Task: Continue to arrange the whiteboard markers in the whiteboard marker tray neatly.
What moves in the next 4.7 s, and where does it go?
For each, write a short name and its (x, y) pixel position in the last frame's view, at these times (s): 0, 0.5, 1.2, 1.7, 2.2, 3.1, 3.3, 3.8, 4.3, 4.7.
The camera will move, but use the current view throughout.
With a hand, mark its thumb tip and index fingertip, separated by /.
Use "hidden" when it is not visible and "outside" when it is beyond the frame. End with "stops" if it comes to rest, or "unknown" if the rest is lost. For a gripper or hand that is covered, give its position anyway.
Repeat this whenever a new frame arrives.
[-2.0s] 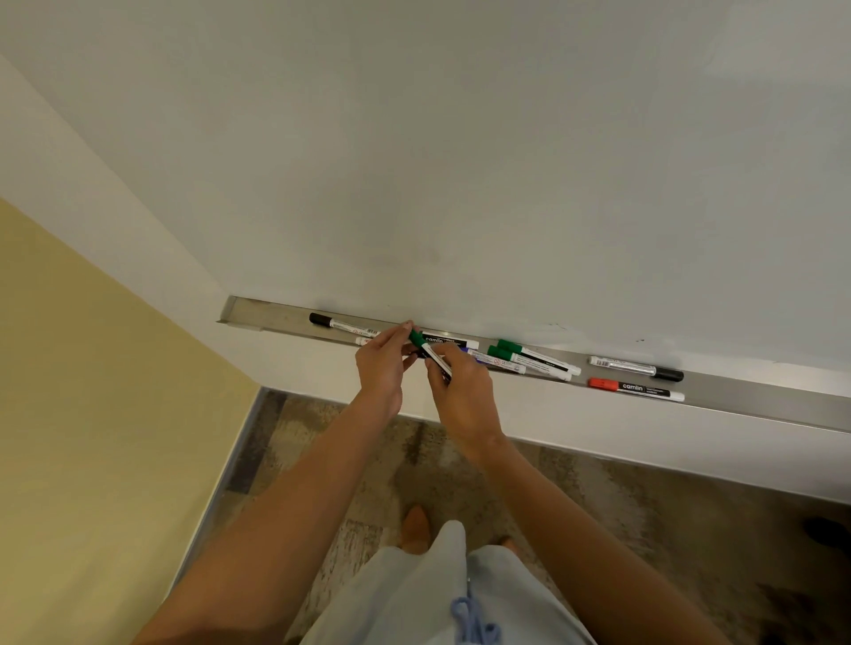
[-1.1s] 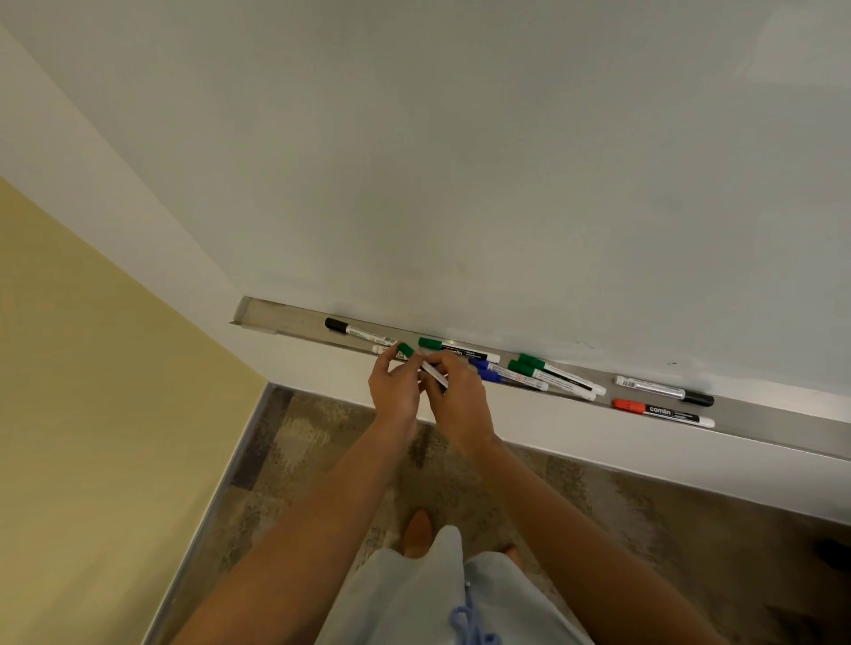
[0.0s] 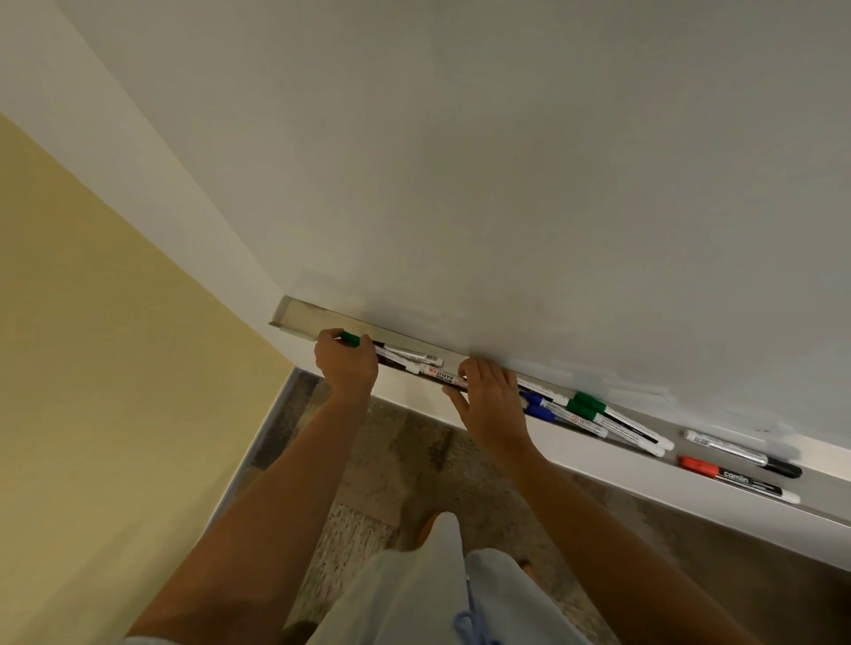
green-capped whiteboard marker: (379, 354) (393, 361) (397, 366) (387, 360) (390, 360) (399, 363) stops
black-capped whiteboard marker: (448, 378) (479, 367) (427, 346) (404, 344) (402, 340) (409, 342) stops
green-capped whiteboard marker: (532, 388) (532, 388) (532, 388) (532, 388) (532, 388) (532, 388) (532, 388) (528, 386) (485, 381) (495, 392)
left hand: (365, 336)/(343, 332) (385, 344)/(358, 341) (394, 350)/(388, 343) (351, 343)/(346, 329) (367, 346)/(362, 331) (372, 351)/(357, 329) stops
right hand: (447, 387)/(462, 378) (477, 375)/(485, 367) (430, 358)/(425, 332) (415, 365)/(407, 346) (423, 364)/(408, 337) (452, 389)/(463, 356) (446, 384)/(457, 351) (516, 387)/(511, 367) (483, 390)/(481, 375) (498, 403)/(491, 385)

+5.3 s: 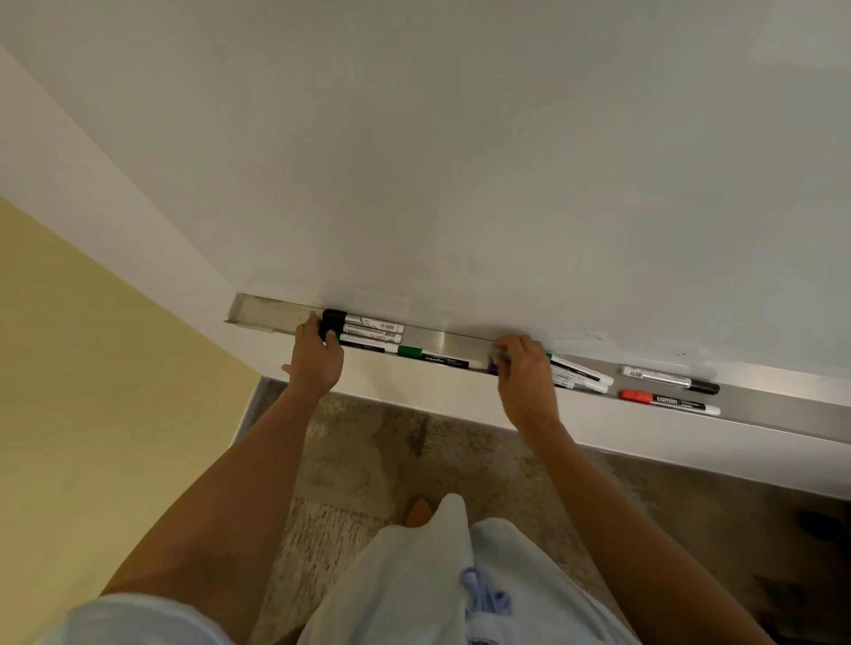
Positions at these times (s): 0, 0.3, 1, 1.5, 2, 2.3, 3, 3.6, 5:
blue whiteboard marker: (553, 380) (534, 371) (538, 371) (553, 362) (573, 369) (565, 372) (524, 373) (477, 350) (447, 351)
blue marker cap: (493, 368) (493, 368) (500, 368) (503, 363) (528, 351) (525, 359) (514, 358) (460, 341) (418, 345)
left hand: (329, 331)/(315, 317) (336, 324)/(315, 309) (507, 369)/(504, 359) (507, 367)/(503, 355) (526, 360)/(531, 346) (524, 366)/(533, 354) (504, 345)/(509, 343) (446, 323)/(447, 325) (414, 365)/(416, 341)
right hand: (506, 356)/(500, 350) (529, 370)/(527, 365) (534, 368)/(532, 360) (557, 362)/(557, 352) (581, 375)/(579, 360) (574, 379)/(573, 365) (530, 379)/(533, 374) (483, 353)/(486, 347) (510, 361)/(503, 355)

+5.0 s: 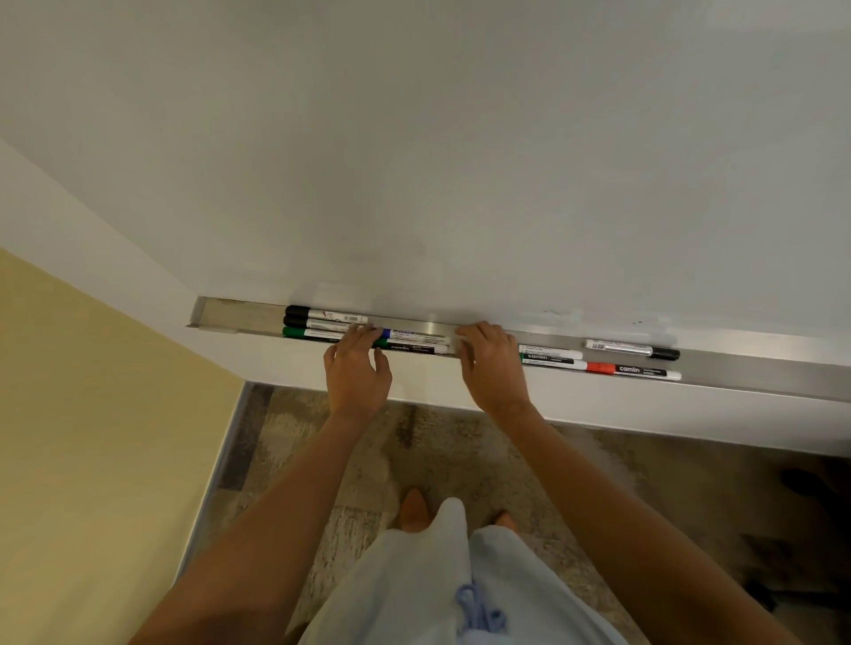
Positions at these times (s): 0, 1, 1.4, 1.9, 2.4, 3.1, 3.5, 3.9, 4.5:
green-capped whiteboard marker: (541, 351) (476, 327) (411, 323) stops
green-capped whiteboard marker: (544, 360) (544, 360) (544, 360) (544, 360) (535, 360) (489, 354) stops
red-capped whiteboard marker: (634, 371) (634, 371) (634, 371) (634, 371) (634, 371) (634, 371) (620, 365) (565, 358) (548, 347)
left hand: (378, 353)/(379, 329) (398, 363)/(399, 337) (392, 371)/(392, 346) (400, 369)/(397, 343) (424, 369)/(415, 330) (436, 364)/(426, 329) (444, 363)/(437, 332) (438, 360)/(431, 330) (435, 367)/(427, 334)
right hand: (471, 342)/(465, 337) (485, 343)/(481, 328) (427, 341)/(423, 322) (442, 346)/(424, 323) (529, 379)/(528, 358) (542, 372)/(542, 353) (605, 386)/(609, 366) (540, 362)/(542, 347) (549, 349)/(541, 339)

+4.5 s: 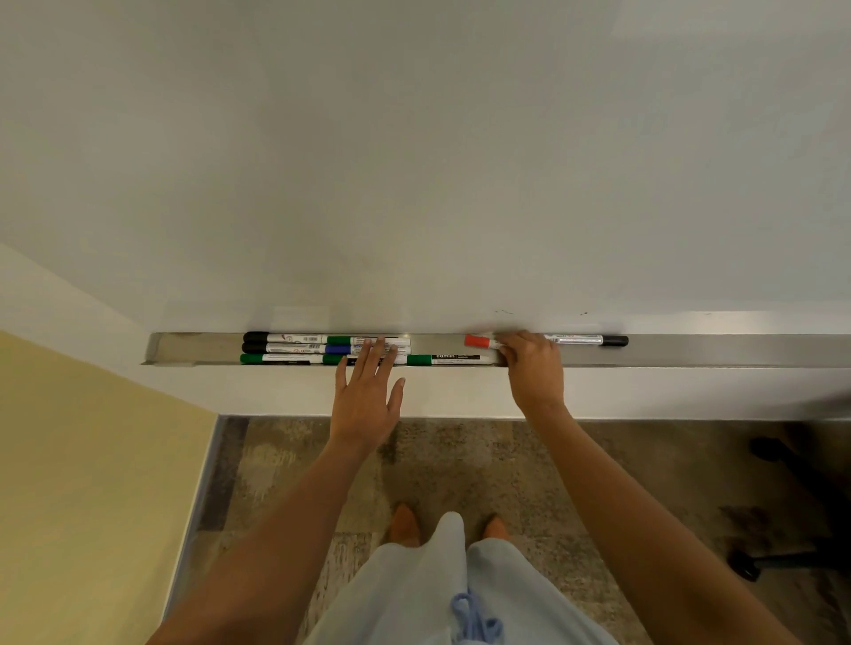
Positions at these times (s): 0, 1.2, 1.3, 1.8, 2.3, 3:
red-capped whiteboard marker: (507, 346) (453, 351) stops
black-capped whiteboard marker: (585, 340) (598, 358) (595, 356) (517, 339) (462, 341) (452, 341)
right hand: (507, 348)/(499, 339) (575, 356)/(563, 345) (565, 344)/(557, 337) (559, 340)/(562, 340) (510, 344)/(507, 337) (514, 346)/(507, 339)

